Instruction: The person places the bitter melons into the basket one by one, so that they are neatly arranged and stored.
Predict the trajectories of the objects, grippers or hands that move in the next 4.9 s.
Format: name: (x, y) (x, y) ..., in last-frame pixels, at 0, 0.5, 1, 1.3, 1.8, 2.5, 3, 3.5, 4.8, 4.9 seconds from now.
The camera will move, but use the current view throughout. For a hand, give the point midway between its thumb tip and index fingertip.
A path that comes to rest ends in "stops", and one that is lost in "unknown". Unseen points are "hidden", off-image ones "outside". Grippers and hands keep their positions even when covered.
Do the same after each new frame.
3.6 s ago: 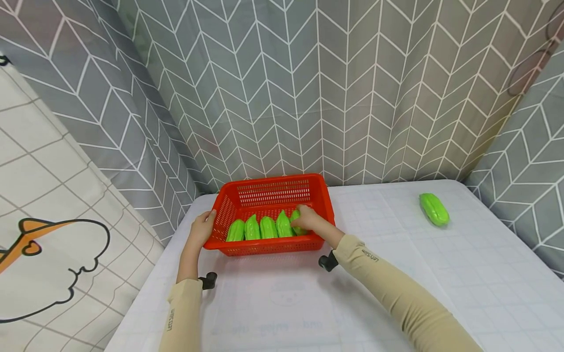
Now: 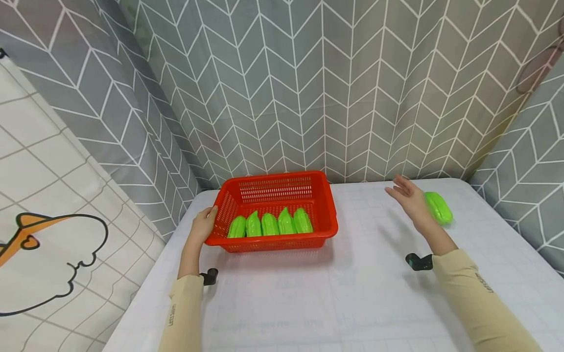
green bitter melon: (438, 208) (438, 208) (438, 208) (438, 208) (438, 208) (437, 208) (436, 206) (424, 196) (343, 183) (338, 183)
right hand: (394, 181) (428, 185) (451, 190) (454, 194) (449, 200) (446, 204) (445, 201) (431, 192) (346, 181) (340, 181)

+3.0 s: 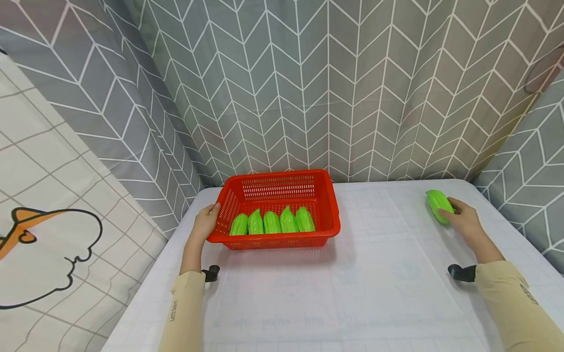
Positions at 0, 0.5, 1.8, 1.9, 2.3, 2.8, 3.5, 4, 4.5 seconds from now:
green bitter melon: (440, 206) (428, 197) (346, 183) (341, 182) (326, 183) (314, 190) (310, 199) (313, 209) (314, 210)
right hand: (449, 202) (435, 193) (349, 181) (343, 180) (327, 181) (314, 189) (307, 200) (309, 211) (310, 213)

